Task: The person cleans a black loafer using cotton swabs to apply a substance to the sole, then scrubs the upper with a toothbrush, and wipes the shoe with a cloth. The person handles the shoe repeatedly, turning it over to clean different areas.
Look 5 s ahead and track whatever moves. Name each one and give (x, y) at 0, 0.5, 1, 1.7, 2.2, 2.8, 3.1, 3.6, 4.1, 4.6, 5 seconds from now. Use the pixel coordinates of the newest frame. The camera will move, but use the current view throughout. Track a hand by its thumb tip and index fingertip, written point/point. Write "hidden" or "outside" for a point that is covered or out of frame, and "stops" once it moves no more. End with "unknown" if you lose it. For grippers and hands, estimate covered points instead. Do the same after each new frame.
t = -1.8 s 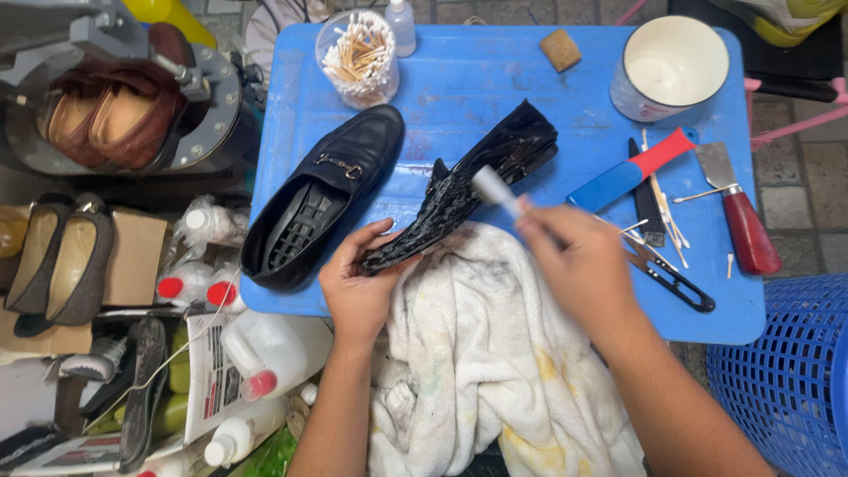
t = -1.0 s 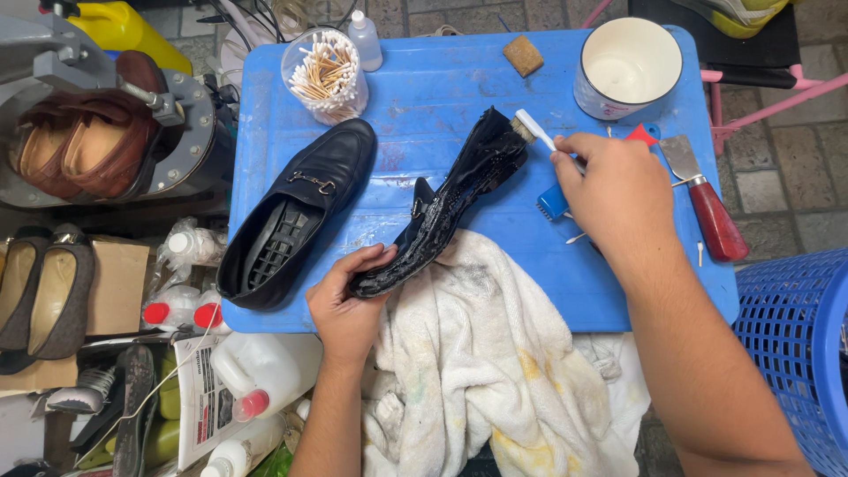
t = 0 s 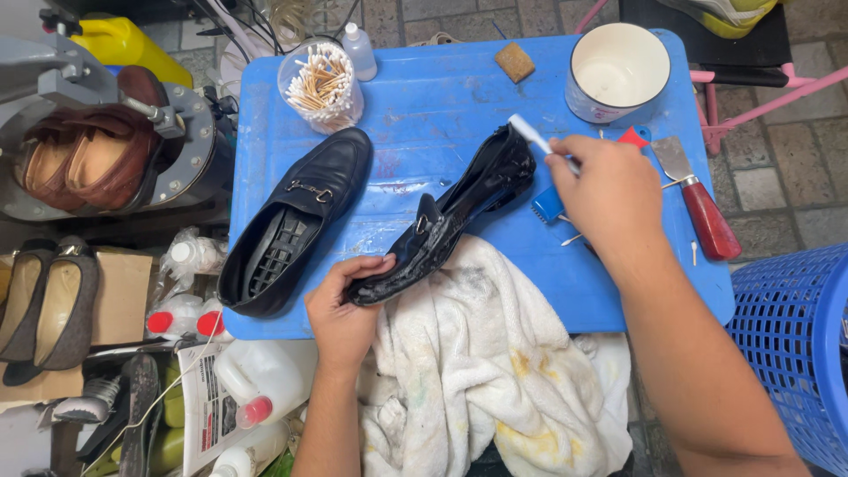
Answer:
black loafer with metal buckle: (450, 215) (450, 214) (452, 216) (445, 214) (442, 212) (444, 209) (445, 211) (447, 209) (440, 204) (421, 200) (410, 204)
white toothbrush: (545, 146) (543, 152) (558, 151) (537, 194) (488, 217) (537, 167) (542, 147) (444, 267) (456, 257) (621, 212) (626, 251)
stained white towel: (484, 364) (484, 364) (484, 364) (484, 364) (484, 364) (484, 364) (484, 364) (484, 364) (484, 364) (484, 364) (463, 349)
left hand: (389, 277)/(376, 258) (391, 274)/(375, 258) (392, 276)/(376, 255) (394, 276)/(374, 254) (397, 276)/(374, 252) (402, 279)/(384, 253) (397, 280)/(385, 253) (400, 282)/(386, 254) (398, 278)/(383, 253) (385, 272)/(366, 249) (362, 281)/(340, 260)
right hand: (549, 158)/(554, 144) (549, 166)/(553, 153) (562, 166)/(566, 151) (550, 214)/(553, 198) (502, 236)/(504, 221) (547, 183)/(549, 165) (550, 159)/(554, 143) (468, 280)/(465, 254) (475, 270)/(474, 249) (619, 221)/(626, 190) (495, 313)/(510, 267)

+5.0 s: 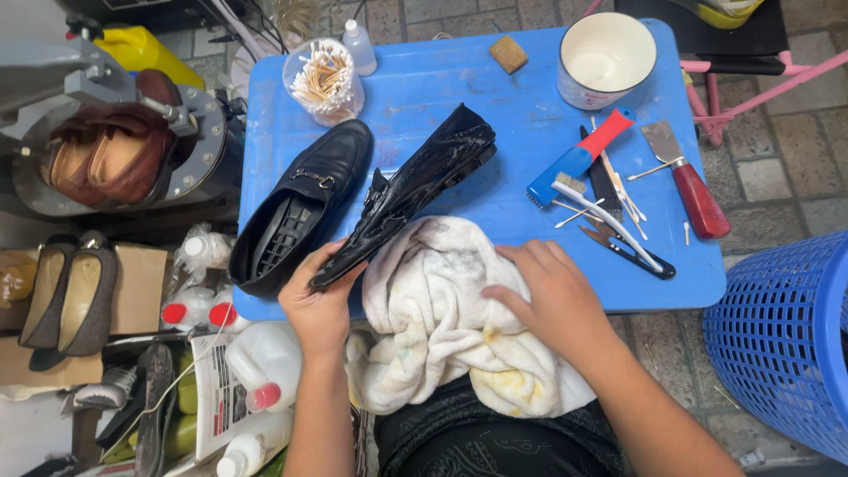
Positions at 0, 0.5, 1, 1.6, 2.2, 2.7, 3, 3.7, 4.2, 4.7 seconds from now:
black loafer with metal buckle: (408, 192) (399, 233) (394, 252) (384, 233) (411, 222) (401, 215) (401, 215) (443, 211) (403, 251) (409, 223)
stained white towel: (453, 318) (508, 294) (431, 299) (473, 289) (498, 320) (497, 354) (520, 333) (522, 290) (455, 290) (446, 312)
left hand: (362, 264)/(342, 243) (340, 296)/(328, 276) (338, 305)/(328, 282) (330, 296)/(317, 276) (356, 329)/(380, 263) (465, 261)/(476, 250) (482, 278)/(490, 252) (456, 174)/(446, 158) (444, 181)/(450, 173) (435, 163)/(444, 152)
right hand: (488, 293)/(502, 251) (627, 208)/(586, 203) (448, 231)/(470, 171) (531, 238)/(526, 202) (528, 283)/(503, 276) (514, 310)/(469, 283) (558, 266)/(554, 202) (582, 226)/(561, 200) (451, 194)/(450, 154) (446, 270)/(433, 236)

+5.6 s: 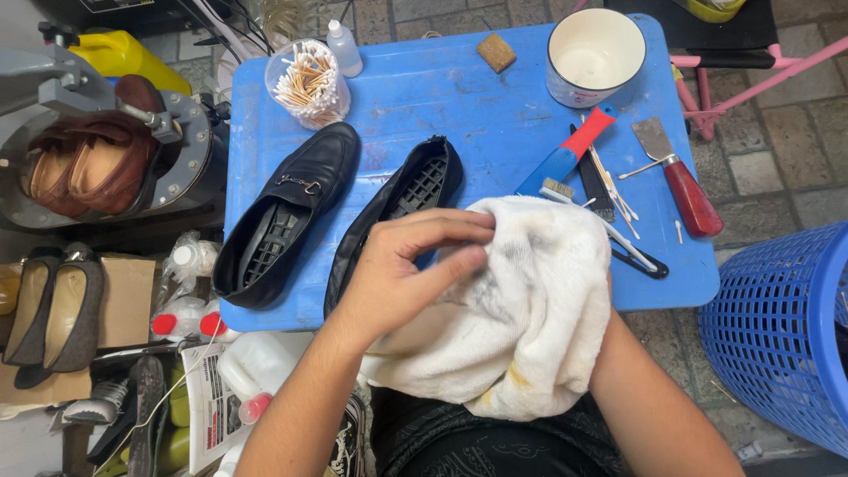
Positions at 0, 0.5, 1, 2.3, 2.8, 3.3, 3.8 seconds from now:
black loafer with metal buckle: (401, 205) (422, 204) (396, 205) (424, 197) (435, 183) (394, 216) (409, 229)
stained white towel: (510, 307) (457, 296) (422, 306) (435, 316) (444, 318) (443, 318) (438, 313)
left hand: (480, 257)/(488, 232) (431, 217)/(427, 210) (384, 183)/(394, 201) (423, 171)/(418, 185) (430, 156)/(421, 179) (391, 151)/(391, 176) (417, 173)/(426, 187)
right hand: (532, 208)/(492, 201) (473, 202)/(472, 171) (414, 304)/(403, 279) (428, 305)/(419, 272) (439, 316)/(432, 286) (437, 329)/(428, 294) (442, 270)/(448, 223)

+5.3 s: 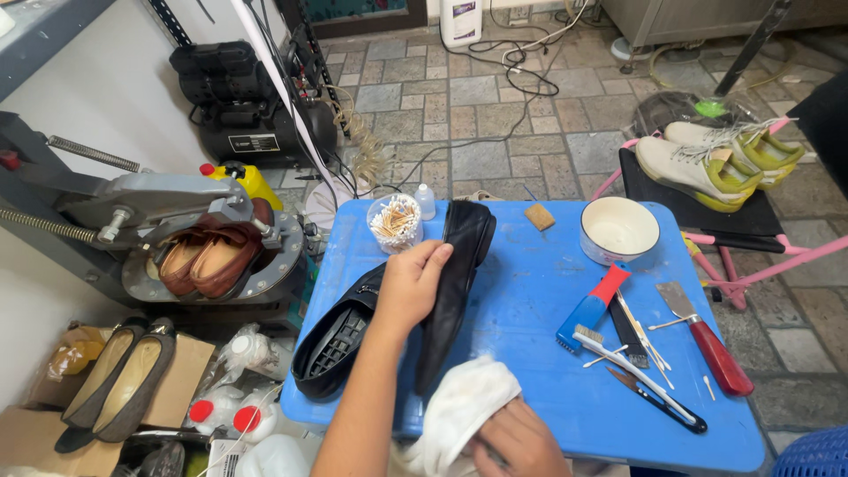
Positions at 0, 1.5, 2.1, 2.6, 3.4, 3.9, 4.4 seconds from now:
black loafer with metal buckle: (453, 289) (488, 309) (453, 299) (468, 302) (474, 342) (476, 346) (466, 360)
stained white towel: (464, 417) (481, 446) stops
left hand: (446, 248)/(446, 250) (431, 341)/(394, 296) (362, 289)/(333, 255) (379, 265)/(370, 266) (332, 318)/(358, 309) (388, 380)/(390, 367) (447, 419)/(429, 341)
right hand: (478, 445)/(476, 416) (545, 343)/(575, 286) (571, 337)/(545, 276) (573, 326)/(562, 283) (567, 344)/(566, 295) (551, 314)/(559, 274) (527, 354)/(535, 295)

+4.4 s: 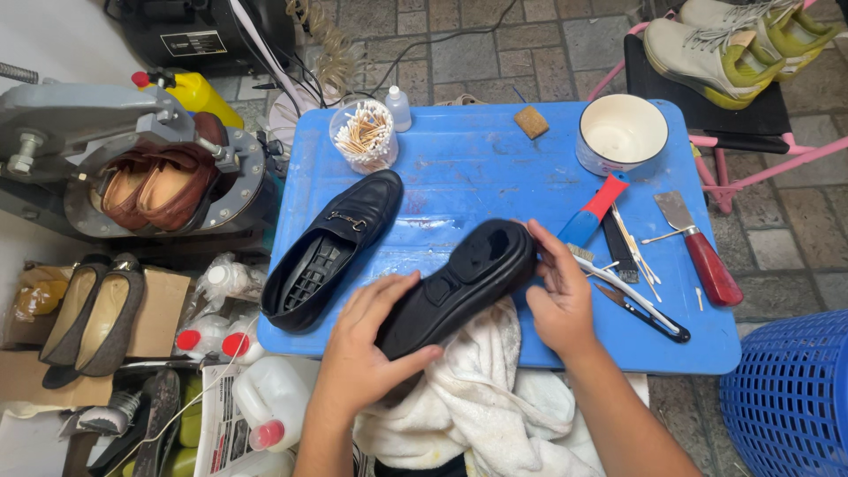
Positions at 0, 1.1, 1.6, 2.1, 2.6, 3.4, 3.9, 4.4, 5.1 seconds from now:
black loafer with metal buckle: (453, 294) (495, 267) (482, 250) (477, 247) (451, 257) (435, 273) (442, 285) (445, 278) (473, 265)
left hand: (435, 355)/(412, 276) (343, 304)/(357, 307) (476, 276)/(357, 224) (456, 240)/(347, 206) (396, 227)/(333, 200) (277, 234)/(321, 227) (285, 249)/(350, 237) (294, 257)/(348, 234) (389, 255)/(413, 222)
right hand: (519, 283)/(529, 220) (590, 251)/(596, 219) (590, 280)/(609, 242) (567, 292)/(588, 244) (506, 304)/(542, 258) (489, 336)/(541, 255) (499, 333)/(521, 300) (498, 333)/(551, 248) (525, 323)/(569, 236)

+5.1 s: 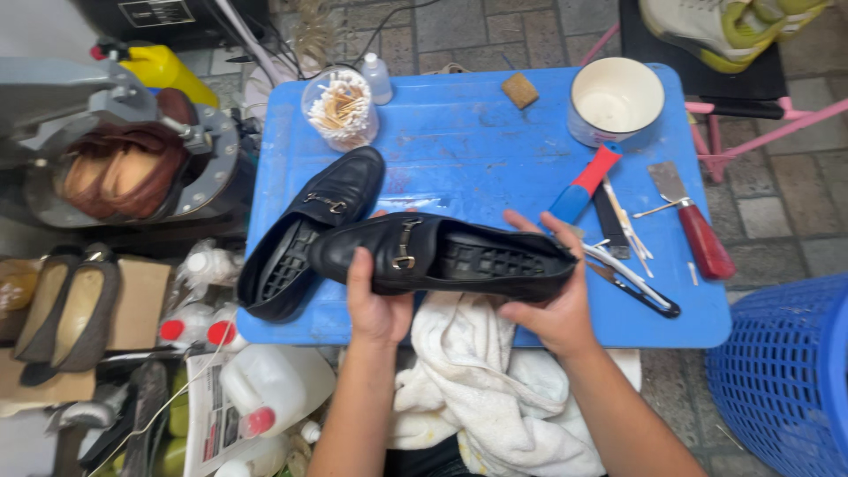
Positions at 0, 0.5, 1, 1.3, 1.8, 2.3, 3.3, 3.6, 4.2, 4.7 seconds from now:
black loafer with metal buckle: (444, 257) (487, 213) (739, 63) outside (687, 36) (709, 30) (758, 53) stops
black loafer with metal buckle: (307, 228) (307, 228) (307, 228) (307, 228) (307, 228) (307, 228) (445, 153) (450, 193) (464, 229) (470, 245)
stained white towel: (484, 391) (484, 391) (484, 391) (484, 391) (484, 391) (484, 391) (525, 335) (490, 368) stops
left hand: (358, 251)/(384, 214) (419, 256)/(404, 195) (468, 218)/(476, 197) (410, 262)/(406, 231) (447, 278)/(449, 262) (460, 286)/(457, 275) (444, 202)/(437, 195) (451, 258)/(443, 260) (445, 284)/(446, 277) (451, 315)/(459, 269)
right hand: (501, 313)/(542, 221) (539, 303)/(553, 232) (786, 223)/(830, 164) (776, 123)/outside (658, 79)/(677, 48) (654, 81)/(678, 42) (569, 250)/(568, 228) (521, 238)/(538, 171) (506, 252)/(505, 215) (483, 289)/(543, 180)

